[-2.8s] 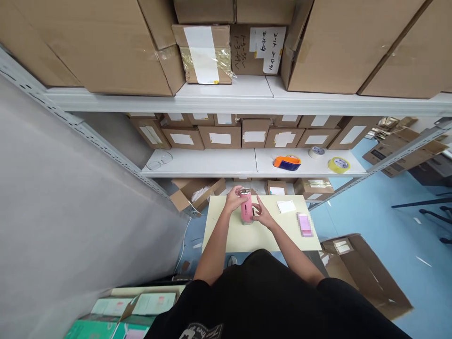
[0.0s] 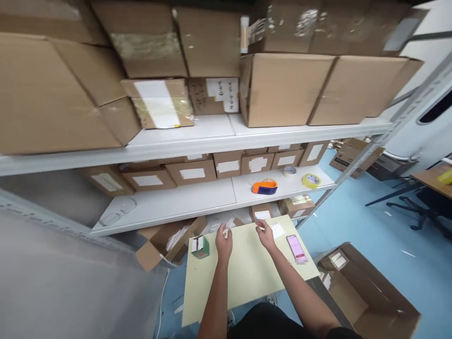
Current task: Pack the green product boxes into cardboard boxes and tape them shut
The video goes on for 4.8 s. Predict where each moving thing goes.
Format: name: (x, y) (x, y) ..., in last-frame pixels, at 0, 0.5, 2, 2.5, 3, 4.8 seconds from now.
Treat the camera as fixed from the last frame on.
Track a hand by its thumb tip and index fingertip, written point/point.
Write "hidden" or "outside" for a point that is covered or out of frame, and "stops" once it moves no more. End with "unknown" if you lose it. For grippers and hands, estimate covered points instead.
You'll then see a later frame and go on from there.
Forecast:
orange and blue tape dispenser: (264, 187) (262, 186) (279, 256) (282, 257) (286, 258) (286, 258)
left hand: (228, 229)/(226, 222) (257, 225)/(252, 217) (257, 266)/(252, 257) (264, 273)/(257, 266) outside unknown
right hand: (257, 227)/(256, 220) (266, 190)/(263, 183) (285, 262)/(284, 260) (288, 261)/(284, 257) (255, 303)/(245, 287) unknown

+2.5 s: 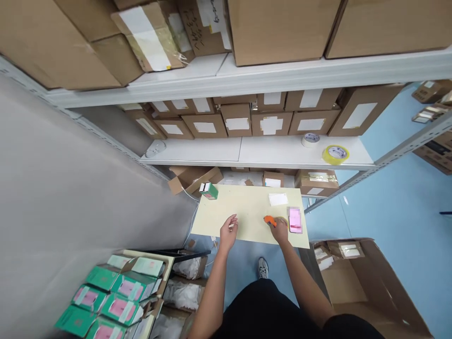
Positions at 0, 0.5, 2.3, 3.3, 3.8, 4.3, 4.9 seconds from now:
left hand: (237, 221)/(236, 216) (191, 264)/(189, 255) outside unknown
right hand: (271, 224)/(270, 220) (218, 235)/(218, 224) outside outside outside outside outside/(209, 295)

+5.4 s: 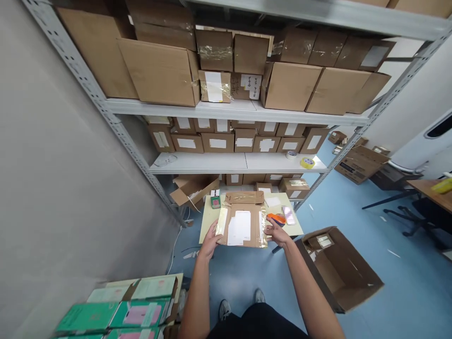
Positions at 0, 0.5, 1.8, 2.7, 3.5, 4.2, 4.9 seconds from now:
small cardboard box with white label: (242, 220) (245, 204) (252, 204) (247, 204) (247, 208) stops
left hand: (223, 235)/(218, 219) (234, 214)/(228, 206) (233, 218)/(233, 209) (235, 200)/(230, 192) (237, 210)/(236, 209) stops
right hand: (264, 231)/(264, 218) (263, 216)/(262, 207) (265, 215)/(265, 217) (262, 206)/(263, 203) (259, 201)/(257, 202) (257, 207)/(259, 204) (256, 206)/(260, 206)

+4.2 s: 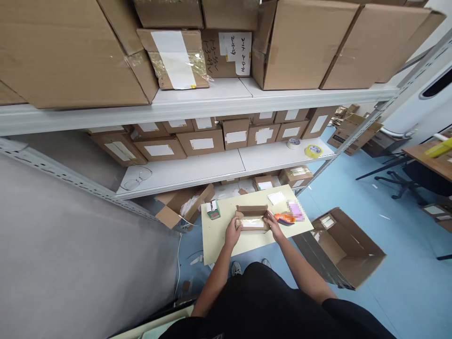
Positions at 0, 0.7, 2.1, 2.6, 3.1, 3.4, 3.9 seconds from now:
orange and blue tape dispenser: (285, 218) (285, 218) hidden (279, 212) (258, 219) stops
small cardboard box with white label: (252, 218) (252, 219) (254, 214) (257, 215) (257, 210) (262, 208) (258, 212)
left hand: (241, 226)/(239, 217) (241, 222)/(242, 219) (248, 220)/(244, 219) (251, 221)/(246, 220) (250, 221)/(247, 218) (249, 204)/(254, 209) (251, 206)/(251, 210)

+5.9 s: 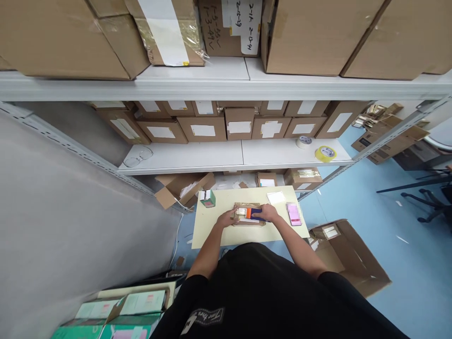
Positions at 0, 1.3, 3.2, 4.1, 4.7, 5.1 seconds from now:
orange and blue tape dispenser: (253, 214) hidden (280, 222) stops
left hand: (238, 222)/(236, 210) (239, 223)/(238, 208) (235, 225)/(231, 208) (239, 223)/(241, 217) (235, 227)/(237, 226) (239, 224)/(244, 224)

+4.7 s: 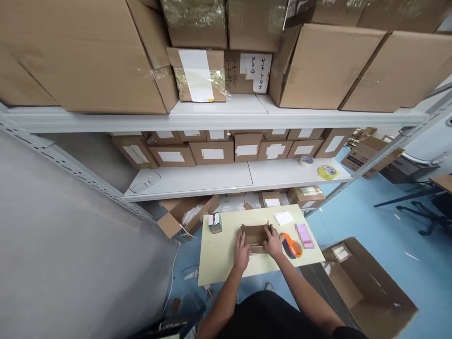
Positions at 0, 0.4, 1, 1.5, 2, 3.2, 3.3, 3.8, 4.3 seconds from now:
small cardboard box with white label: (255, 238) (260, 228) (264, 258) outside outside outside hidden hidden outside
left hand: (248, 252)/(251, 251) (255, 248)/(260, 248) (264, 282)/(266, 279) outside outside unknown
right hand: (267, 241)/(266, 227) (269, 222)/(265, 214) (263, 238)/(260, 238) (243, 312)/(229, 303) outside outside unknown

